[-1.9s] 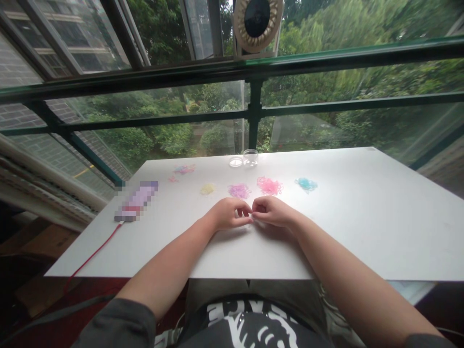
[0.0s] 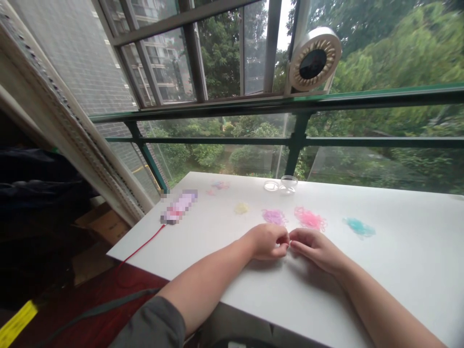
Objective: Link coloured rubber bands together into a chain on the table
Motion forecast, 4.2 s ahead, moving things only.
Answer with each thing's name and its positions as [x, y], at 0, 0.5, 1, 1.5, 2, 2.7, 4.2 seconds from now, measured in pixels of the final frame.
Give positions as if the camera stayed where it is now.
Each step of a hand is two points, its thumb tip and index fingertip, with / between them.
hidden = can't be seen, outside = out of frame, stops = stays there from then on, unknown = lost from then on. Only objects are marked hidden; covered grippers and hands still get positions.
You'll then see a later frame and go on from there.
short chain of coloured rubber bands: [289, 245] [292, 246] [289, 239] [286, 234] [286, 235] [281, 237] [279, 234]
left hand: [285, 248]/[286, 246] [287, 247]/[289, 246] [288, 242]/[285, 238] [282, 236]/[282, 237] [283, 238]/[282, 240] [281, 237]/[279, 239] [279, 235]/[276, 236]
right hand: [291, 242]/[288, 246] [292, 243]/[291, 249] [289, 236]/[292, 240] [289, 235]/[289, 234] [288, 237]/[288, 236] [302, 225]/[303, 227] [415, 218]/[380, 215]

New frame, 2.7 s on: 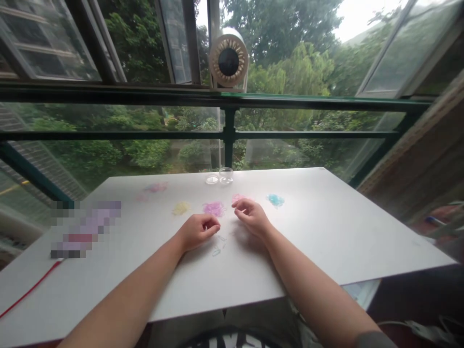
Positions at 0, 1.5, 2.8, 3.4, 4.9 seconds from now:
right hand: [235, 212]/[236, 213] [301, 188]/[286, 190] [234, 234]/[229, 236] [227, 232]/[224, 233] [231, 233]/[231, 235]

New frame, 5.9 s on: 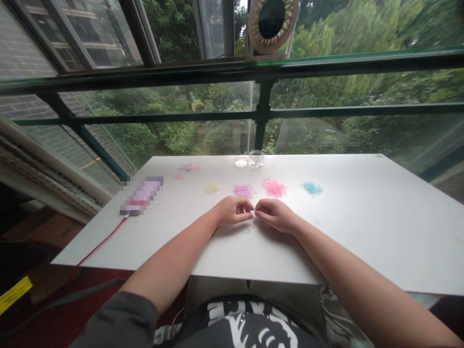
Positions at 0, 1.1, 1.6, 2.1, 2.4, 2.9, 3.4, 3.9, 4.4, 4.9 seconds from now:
short chain of coloured rubber bands: [254, 214] [254, 212] [254, 212] [255, 213] [253, 210] [253, 212] [248, 208] [245, 203] [246, 204] [246, 208]
left hand: [251, 216]/[252, 212] [251, 214]/[251, 213] [250, 213]/[250, 213] [250, 214]/[250, 216] [246, 212]/[247, 214] [249, 214]/[251, 214] [246, 211]/[248, 210] [241, 205]/[243, 205] [241, 207]/[241, 208] [245, 208]/[244, 210]
right hand: [259, 214]/[259, 217] [259, 214]/[258, 214] [260, 214]/[261, 216] [263, 215]/[263, 217] [264, 214]/[265, 216] [256, 213]/[256, 212] [251, 211]/[252, 214] [248, 204]/[250, 206] [250, 208]/[250, 204] [249, 211]/[249, 211]

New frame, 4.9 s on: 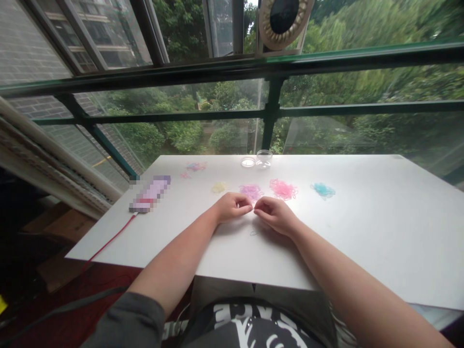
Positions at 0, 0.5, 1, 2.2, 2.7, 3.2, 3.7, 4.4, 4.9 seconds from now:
left hand: [253, 209]/[251, 211] [252, 209]/[250, 211] [251, 210]/[251, 209] [251, 209]/[250, 210] [249, 208]/[247, 210] [250, 206]/[246, 209] [249, 206]/[246, 208] [249, 208]/[248, 209] [249, 231]/[255, 222]
right hand: [257, 212]/[257, 212] [259, 209]/[259, 212] [260, 207]/[261, 211] [261, 206]/[264, 210] [271, 199]/[272, 202] [332, 185]/[329, 188] [328, 186]/[325, 188] [369, 182]/[358, 184] [279, 234]/[277, 223]

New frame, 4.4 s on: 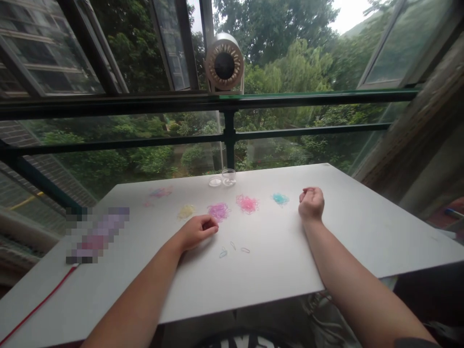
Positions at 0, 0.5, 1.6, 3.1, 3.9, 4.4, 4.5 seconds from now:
pink and purple linked rubber bands: hidden hidden [235, 230] [225, 228] stops
left hand: [218, 229]/[218, 230] [219, 254]/[225, 243] [226, 236]/[229, 231] [224, 231]/[223, 231] [223, 229]/[222, 227] stops
right hand: [309, 189]/[303, 192] [248, 250]/[246, 239] [235, 227]/[238, 229] [226, 228]/[226, 226] [228, 228]/[228, 231] stops

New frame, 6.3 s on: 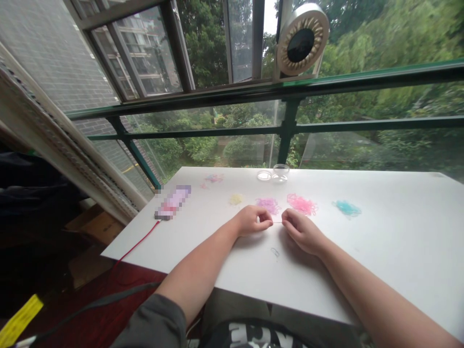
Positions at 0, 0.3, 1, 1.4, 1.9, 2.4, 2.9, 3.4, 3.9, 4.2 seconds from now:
pink and purple linked rubber bands: [278, 222] [276, 219] [258, 209] [265, 208] [267, 207] [266, 207] [267, 206] [266, 201] [268, 200] hidden
left hand: [271, 224]/[271, 225] [268, 220]/[266, 220] [258, 211]/[257, 212] [264, 208]/[264, 208] [264, 208]/[265, 208] [264, 208]/[266, 207] [266, 208]/[266, 207] [266, 202]/[265, 203] [267, 200]/[267, 203] [265, 202]/[269, 202]
right hand: [285, 224]/[286, 226] [286, 221]/[288, 224] [293, 214]/[296, 218] [285, 229]/[285, 232] [283, 240]/[281, 236] [284, 234]/[284, 236] [285, 231]/[286, 233] [285, 231]/[286, 233] [286, 228]/[286, 230] [286, 220]/[286, 222]

